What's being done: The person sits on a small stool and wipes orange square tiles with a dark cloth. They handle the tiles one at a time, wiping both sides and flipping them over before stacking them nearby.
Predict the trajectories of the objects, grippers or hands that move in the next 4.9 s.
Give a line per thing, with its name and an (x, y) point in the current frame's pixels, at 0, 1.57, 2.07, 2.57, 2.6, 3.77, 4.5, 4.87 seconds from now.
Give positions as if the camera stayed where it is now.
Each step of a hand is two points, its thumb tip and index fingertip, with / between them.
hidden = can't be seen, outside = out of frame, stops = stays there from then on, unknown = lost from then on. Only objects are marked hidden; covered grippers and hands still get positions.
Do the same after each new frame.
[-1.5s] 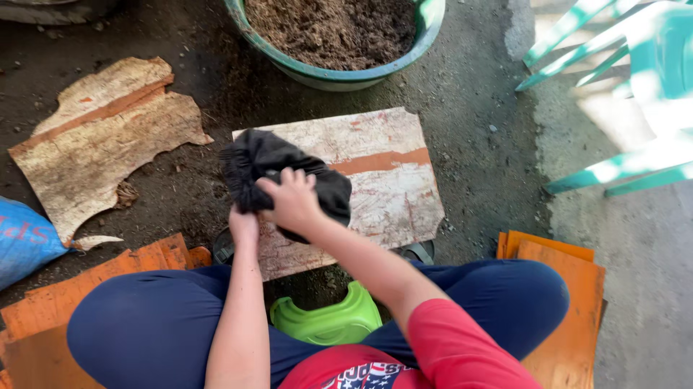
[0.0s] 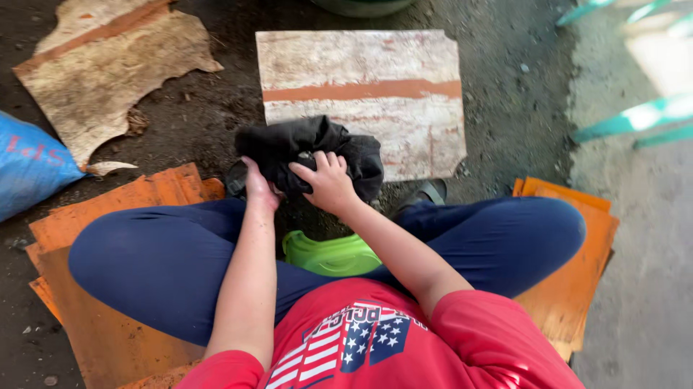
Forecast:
dark cloth: (309, 155) (481, 108) (452, 110) (359, 123) (354, 128) (354, 128) (354, 128) (356, 121)
orange tile with one stripe on its pale back: (361, 105) hidden (346, 21) (482, 60) (411, 58) (612, 316) (583, 282) (583, 282)
right hand: (305, 194)/(289, 167) (498, 92)/(515, 75) (466, 92)/(465, 81) (424, 74)/(394, 69) (437, 74)/(397, 67) (601, 333)/(608, 333) (462, 136)/(485, 114) (328, 141)/(335, 86)

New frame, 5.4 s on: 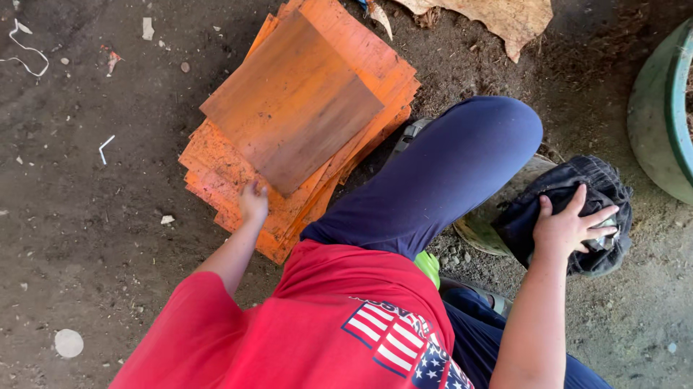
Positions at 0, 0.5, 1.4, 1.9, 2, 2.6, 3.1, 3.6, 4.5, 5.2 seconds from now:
dark cloth: (572, 212) (574, 213) (570, 214) (685, 338) (669, 341) (652, 352) (668, 338) (655, 270) (574, 254) (510, 169)
orange tile with streaked pale back: (290, 104) (289, 96) hidden hidden hidden (616, 192) (581, 189) (580, 185) (571, 180) (577, 185)
left hand: (266, 183)/(255, 175) (370, 127)/(352, 88) unknown
right hand: (539, 200)/(582, 186) (537, 200)/(580, 186) (579, 224)/(606, 208) outside outside (689, 375)/outside outside (686, 297)/outside (556, 255)/(591, 254) (480, 179)/(500, 164)

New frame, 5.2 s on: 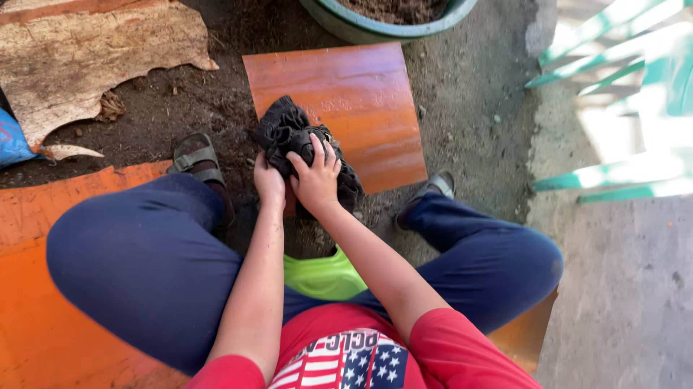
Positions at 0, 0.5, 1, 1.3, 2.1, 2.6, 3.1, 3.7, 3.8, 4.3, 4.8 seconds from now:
dark cloth: (301, 146) (414, 93) (321, 133) (314, 74) (486, 95) (381, 131) (348, 124) (325, 96) (325, 79) outside (388, 108)
orange tile with streaked pale back: (338, 121) (344, 125) (358, 123) (360, 134) (365, 134) (362, 137) (365, 132) (367, 134) (368, 138) (364, 134) (360, 135)
left hand: (273, 152)/(274, 144) (273, 142)/(269, 140) (283, 139)/(281, 138) (286, 145)/(278, 143) (300, 140)/(294, 141) (296, 137)/(293, 136) (299, 141)/(298, 147) (301, 151)/(297, 154) (300, 150)/(295, 152) (297, 142)/(292, 145) (288, 137)/(275, 127)
right hand: (294, 173)/(290, 152) (404, 101)/(413, 77) (305, 160)/(309, 144) (296, 96)/(298, 77) (493, 84)/(498, 68) (384, 127)/(376, 113) (324, 154)/(310, 144) (309, 128)/(302, 120) (308, 111)/(299, 108) outside (419, 120)/(436, 86)

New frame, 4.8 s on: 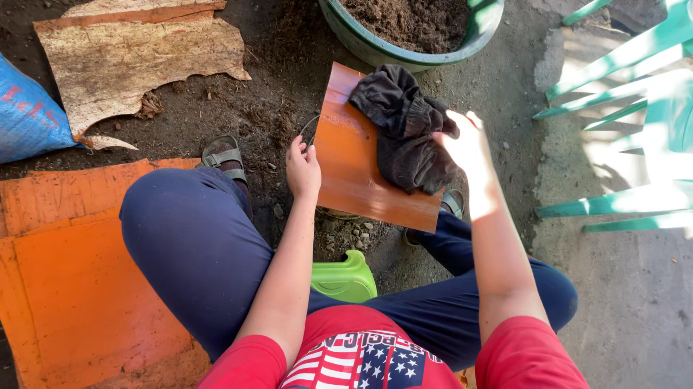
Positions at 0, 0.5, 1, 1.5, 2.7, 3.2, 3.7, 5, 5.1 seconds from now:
dark cloth: (405, 128) (383, 33) (371, 29) (358, 25) (386, 96) (338, 94) (367, 134) (501, 115) (446, 105)
left hand: (310, 147)/(299, 138) (309, 142)/(299, 134) (302, 134)/(287, 124) (356, 92)/(292, 48) (345, 135)/(321, 83) (315, 108)/(321, 82) (303, 140)/(305, 107) (312, 156)/(310, 155) (311, 156)/(307, 155)
right hand: (433, 140)/(450, 111) outside unknown

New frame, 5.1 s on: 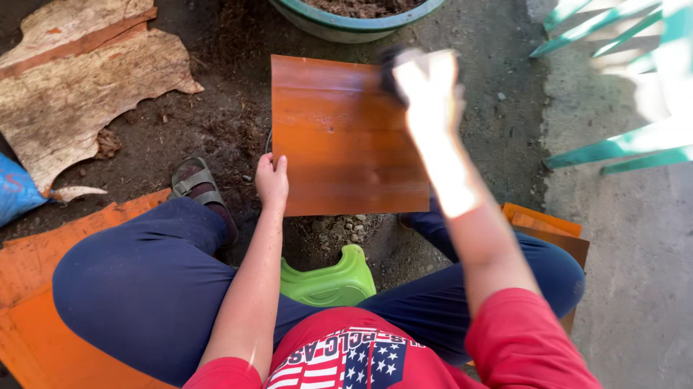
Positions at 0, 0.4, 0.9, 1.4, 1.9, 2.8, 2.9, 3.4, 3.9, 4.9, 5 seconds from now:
dark cloth: (412, 76) (390, 83) (329, 93) (387, 104) (400, 148) (421, 159) (429, 151) (310, 137) (354, 172) (327, 173) (309, 173)
left hand: (283, 157)/(279, 156) (279, 164)/(276, 161) (286, 158)/(281, 156) (285, 153)/(285, 153) (272, 149)/(273, 149) (272, 142)/(272, 142) (262, 145)/(264, 145) (235, 190)/(266, 168) (225, 191)/(256, 174) (327, 202)/(315, 191) (329, 198)/(318, 193)
right hand: (419, 86)/(418, 79) (385, 105)/(370, 84) (316, 107)/(298, 90) (374, 125)/(363, 103) (397, 181)/(390, 155) (413, 185)/(405, 163) (429, 167)/(424, 144) (301, 162)/(281, 150) (365, 196)/(350, 194) (346, 203)/(320, 203) (323, 206)/(301, 206)

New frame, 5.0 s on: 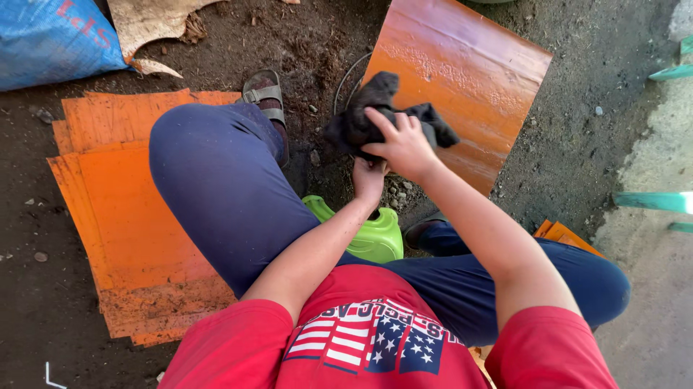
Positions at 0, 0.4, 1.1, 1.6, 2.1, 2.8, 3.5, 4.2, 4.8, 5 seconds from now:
dark cloth: (384, 121) (366, 38) (419, 26) outside (565, 56) (525, 152) (463, 180) (519, 151) (362, 114) (442, 85)
orange tile with streaked pale back: (449, 92) (448, 88) (445, 97) (448, 101) (438, 94) (428, 86) (432, 85) outside (406, 86) (403, 94)
left hand: (388, 155)/(379, 146) (383, 152)/(375, 141) (370, 149)/(361, 140) (376, 153)/(368, 148) (368, 147)/(364, 142) (350, 133)/(341, 124) (356, 118)/(381, 101) outside (331, 119)/(332, 111) (335, 128)/(333, 119)
right hand: (386, 159)/(365, 152) (365, 68)/(343, 57) (403, 50)/(381, 29) (416, 8)/outside (526, 70)/(530, 48) (501, 169)/(517, 147) (488, 146)/(484, 134) (554, 143)/(553, 134) (349, 134)/(342, 109) (428, 109)/(422, 94)

